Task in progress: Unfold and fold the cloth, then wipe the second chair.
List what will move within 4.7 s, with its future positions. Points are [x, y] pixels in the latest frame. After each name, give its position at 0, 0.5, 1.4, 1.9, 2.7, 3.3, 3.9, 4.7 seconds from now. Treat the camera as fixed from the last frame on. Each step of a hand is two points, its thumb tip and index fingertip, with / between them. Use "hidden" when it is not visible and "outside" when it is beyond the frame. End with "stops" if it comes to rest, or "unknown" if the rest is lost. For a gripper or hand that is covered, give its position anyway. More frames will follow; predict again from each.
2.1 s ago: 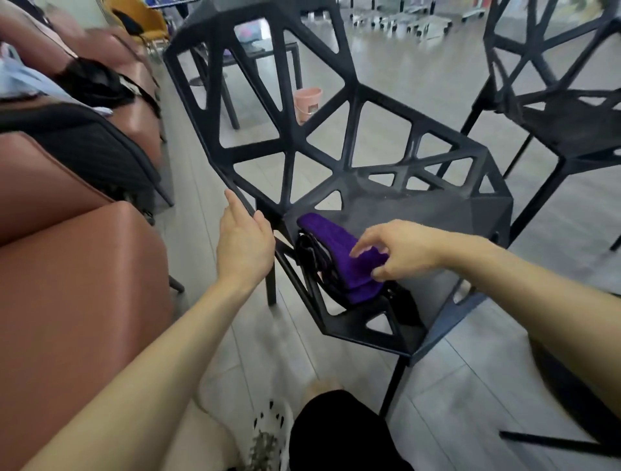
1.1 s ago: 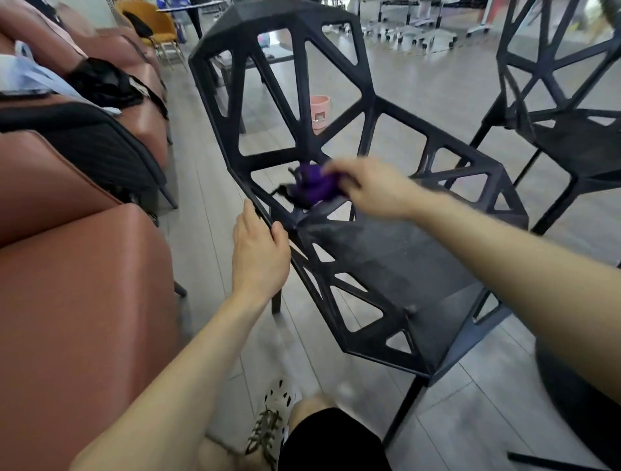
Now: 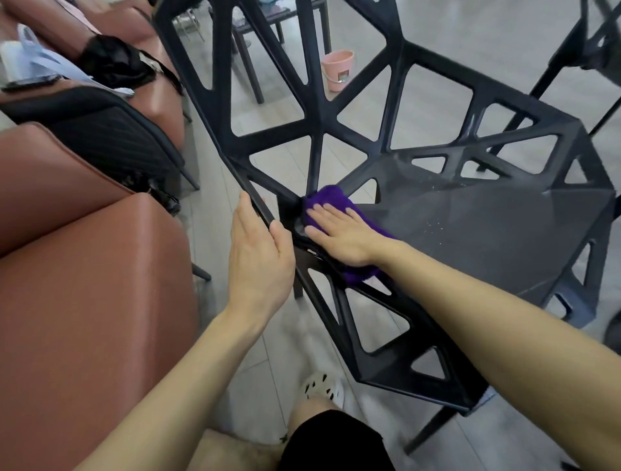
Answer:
purple cloth: [340, 231] [374, 268] [368, 274] [363, 258] [365, 256] [377, 321] [484, 321] [546, 292]
left hand: [270, 222]/[243, 195] [270, 220]/[249, 201] [265, 216]/[241, 191] [321, 276]/[312, 225] [319, 285]/[310, 228] [317, 284]/[309, 227] [362, 302]/[353, 254] [480, 379]/[467, 297]
right hand: [312, 231]/[313, 210] [341, 257]/[335, 232] [336, 272]/[331, 243] [353, 253]/[350, 236] [341, 281]/[335, 272] [361, 273]/[351, 258] [422, 314]/[447, 281] [524, 288]/[550, 258]

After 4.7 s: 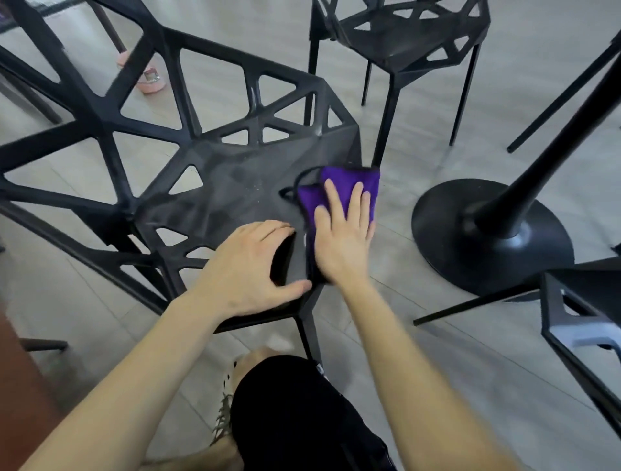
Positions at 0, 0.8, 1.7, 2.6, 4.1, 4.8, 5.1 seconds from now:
purple cloth: [337, 206] [345, 188] [315, 211] [309, 166] [250, 153] [317, 148] [241, 205]
left hand: [310, 286]/[290, 233] [313, 300]/[293, 231] [206, 267]/[198, 246] [207, 264]/[203, 242] [187, 242]/[188, 205] [184, 241]/[182, 201] [183, 241]/[178, 203]
right hand: [321, 209]/[331, 181] [327, 191]/[342, 165] [281, 224]/[273, 198] [268, 183]/[296, 142] [218, 167]/[227, 140] [282, 159]/[296, 131] [203, 230]/[203, 201]

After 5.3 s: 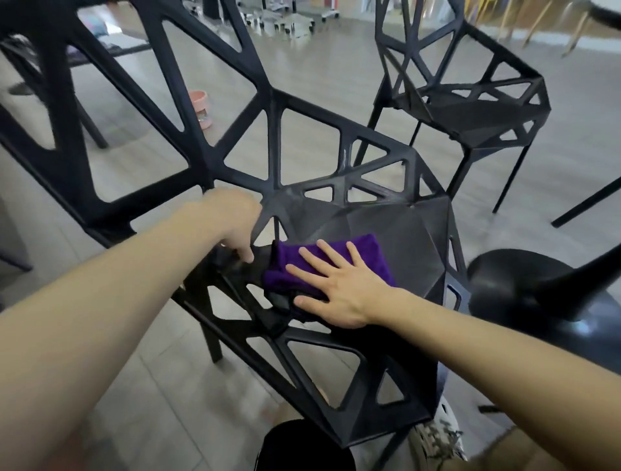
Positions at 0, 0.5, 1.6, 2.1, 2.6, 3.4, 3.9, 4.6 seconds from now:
purple cloth: [325, 274] [301, 211] [285, 248] [273, 253] [279, 237] [268, 203] [281, 211] [276, 204]
left hand: [256, 265]/[242, 228] [223, 227]/[208, 171] [226, 207]/[182, 192] [209, 206]/[179, 171] [206, 208]/[183, 181] [201, 209]/[190, 185] [201, 203]/[186, 187] [245, 200]/[241, 190]
right hand: [297, 297]/[290, 263] [268, 209]/[277, 187] [263, 265]/[253, 237] [247, 273]/[237, 246] [254, 252]/[248, 223] [277, 200]/[263, 186] [291, 221]/[291, 208] [281, 212]/[287, 203]

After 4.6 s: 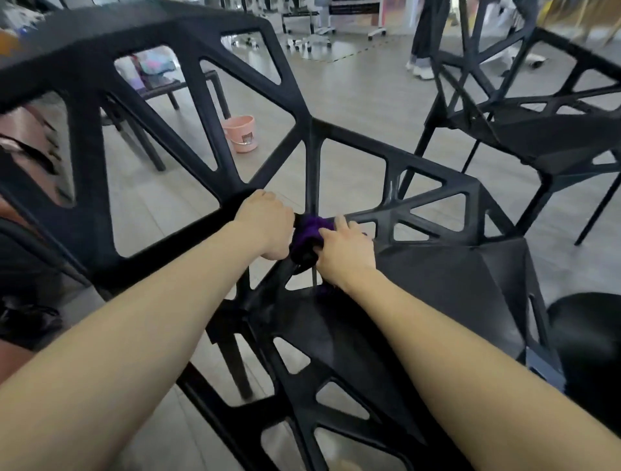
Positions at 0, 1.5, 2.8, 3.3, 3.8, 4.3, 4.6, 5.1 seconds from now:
purple cloth: [312, 241] [308, 141] [423, 166] [408, 209] [387, 224] [359, 128] [360, 151] [447, 191]
left hand: [279, 238]/[276, 228] [283, 216]/[266, 148] [318, 237]/[317, 223] [338, 241]/[343, 224] [334, 238]/[342, 220] [295, 178]/[294, 149] [299, 202]/[286, 166] [311, 207]/[295, 161]
right hand: [317, 251]/[325, 239] [321, 178]/[317, 154] [433, 183]/[428, 149] [409, 215]/[394, 201] [369, 244]/[357, 221] [391, 155]/[378, 120] [370, 172]/[347, 142] [458, 215]/[442, 184]

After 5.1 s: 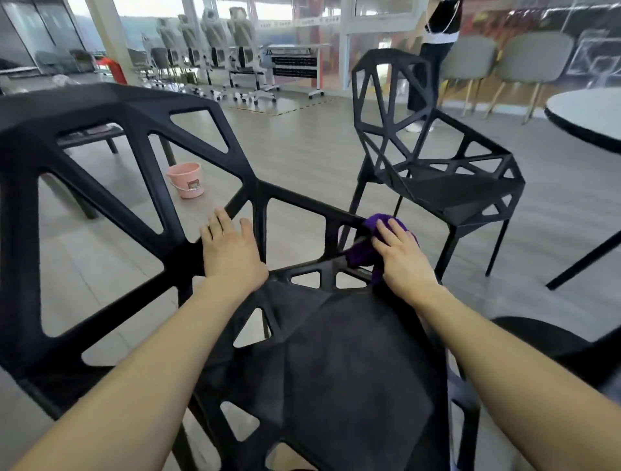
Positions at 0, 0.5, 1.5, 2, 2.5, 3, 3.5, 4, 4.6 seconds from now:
purple cloth: [378, 243] [385, 238] [417, 301] [409, 281] [316, 285] [324, 288] [313, 310] [298, 304] [327, 366]
left hand: [257, 264]/[241, 220] [341, 244]/[345, 201] [342, 261]/[346, 209] [330, 270]/[341, 224] [255, 328]/[263, 293] [261, 377]/[256, 307] [232, 394]/[241, 329] [232, 384]/[228, 341] [263, 348]/[258, 326]
right hand: [389, 263]/[374, 236] [379, 261]/[356, 227] [411, 313]/[401, 276] [425, 303]/[412, 267] [314, 304]/[290, 276] [309, 309]/[296, 277] [289, 322]/[278, 303] [272, 320]/[265, 298] [317, 388]/[297, 359]

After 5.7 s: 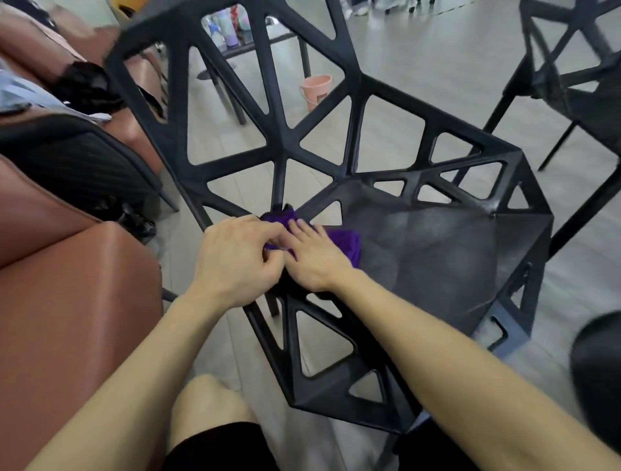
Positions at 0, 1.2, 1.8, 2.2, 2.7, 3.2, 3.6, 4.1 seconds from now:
purple cloth: [312, 241] [517, 221] [384, 376] [414, 352] [480, 342] outside outside outside
left hand: [276, 249]/[286, 246] [323, 301]/[317, 294] [321, 321]/[313, 316] [324, 330]/[291, 328] [336, 324]/[322, 320] [447, 377]/[403, 330] [388, 358]/[345, 320] [420, 451]/[369, 414]
right hand: [282, 249]/[284, 226] [501, 227]/[519, 204] [365, 387]/[372, 354] [411, 368]/[428, 335] [425, 344]/[501, 325] [550, 470]/[561, 462] outside outside

